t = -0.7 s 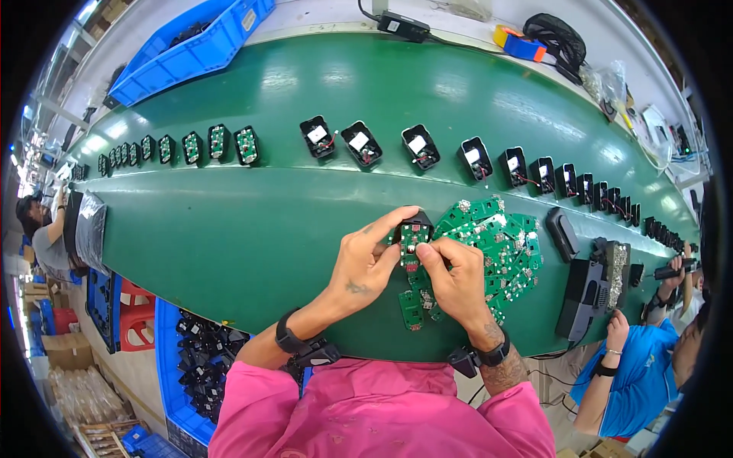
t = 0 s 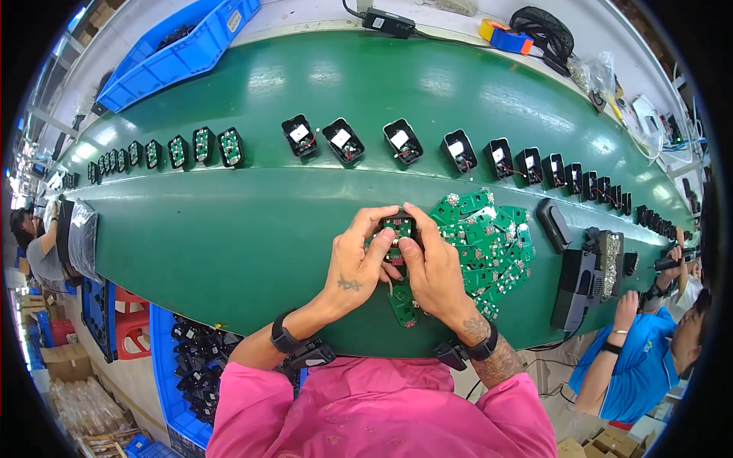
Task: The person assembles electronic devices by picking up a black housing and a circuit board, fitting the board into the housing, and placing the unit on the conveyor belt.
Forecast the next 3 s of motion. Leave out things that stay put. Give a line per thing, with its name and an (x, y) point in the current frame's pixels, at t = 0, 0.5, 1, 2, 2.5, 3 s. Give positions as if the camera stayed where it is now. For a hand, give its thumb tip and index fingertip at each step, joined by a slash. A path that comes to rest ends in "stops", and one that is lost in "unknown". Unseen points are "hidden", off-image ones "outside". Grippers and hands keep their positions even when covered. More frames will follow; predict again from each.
black housing with fitted circuit board: (397, 235) (407, 237) (412, 227) (273, 131) stops
black housing with white label: (299, 135) (299, 135) (299, 135) (301, 131) (400, 208) (408, 220)
green circuit board: hidden hidden hidden (408, 238) (433, 259) (423, 241)
left hand: (388, 233)/(392, 211) (397, 240)/(402, 219) (384, 233)/(389, 208) (310, 153)/(296, 108) (397, 237)/(405, 219) (413, 249)/(423, 238)
right hand: (405, 240)/(410, 203) (408, 243)/(409, 205) (413, 245)/(414, 207) (435, 264)/(433, 252) (445, 254)/(447, 231) (439, 243)/(444, 227)

